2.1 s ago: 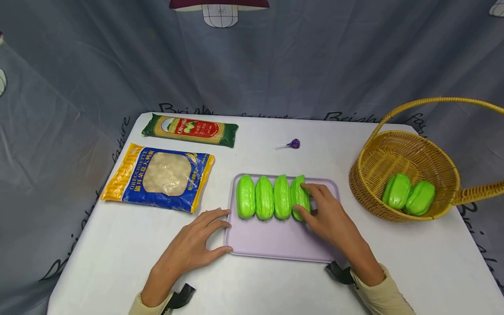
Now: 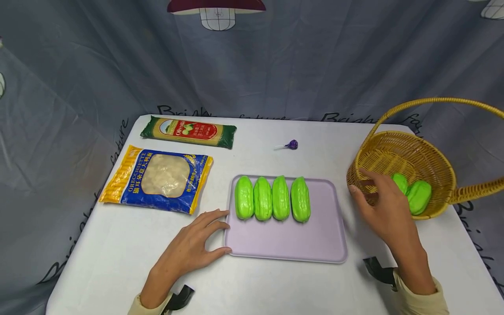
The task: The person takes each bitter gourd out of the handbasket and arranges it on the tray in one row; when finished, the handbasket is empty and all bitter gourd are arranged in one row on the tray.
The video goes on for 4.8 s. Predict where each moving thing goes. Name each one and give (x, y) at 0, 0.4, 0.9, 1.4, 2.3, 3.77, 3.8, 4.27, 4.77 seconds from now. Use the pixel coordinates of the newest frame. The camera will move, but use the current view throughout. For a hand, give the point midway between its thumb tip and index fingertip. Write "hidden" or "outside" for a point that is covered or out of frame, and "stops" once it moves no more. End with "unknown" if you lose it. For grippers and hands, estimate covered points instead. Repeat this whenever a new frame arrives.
green bitter gourd: (398, 185) (398, 185) (395, 189) (395, 190) (388, 187) (393, 173) (392, 173) (380, 176) (365, 180)
right hand: (361, 181) (381, 181) (395, 183) (403, 184) (397, 181) (402, 173) (401, 174) (389, 177) (374, 182)

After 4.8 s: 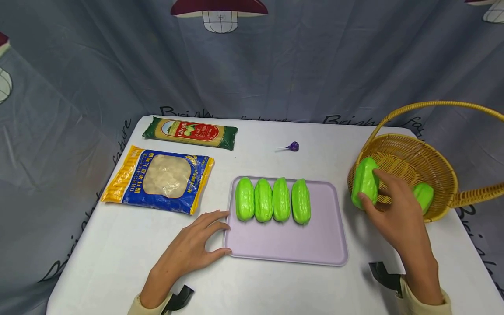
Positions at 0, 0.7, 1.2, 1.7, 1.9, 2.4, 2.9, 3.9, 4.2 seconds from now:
green bitter gourd: (365, 182) (341, 191) (328, 199) (320, 201) (318, 200) (317, 201) stops
right hand: (374, 184) (348, 194) (334, 201) (325, 201) (323, 200) (325, 199) (324, 201) (365, 193) (385, 189)

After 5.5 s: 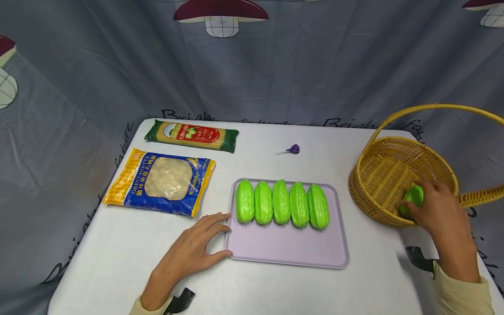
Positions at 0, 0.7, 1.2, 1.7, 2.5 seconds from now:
green bitter gourd: (413, 199) (404, 192) (401, 185) (399, 186) hidden
right hand: (422, 194) (410, 191) (406, 184) (404, 185) unknown

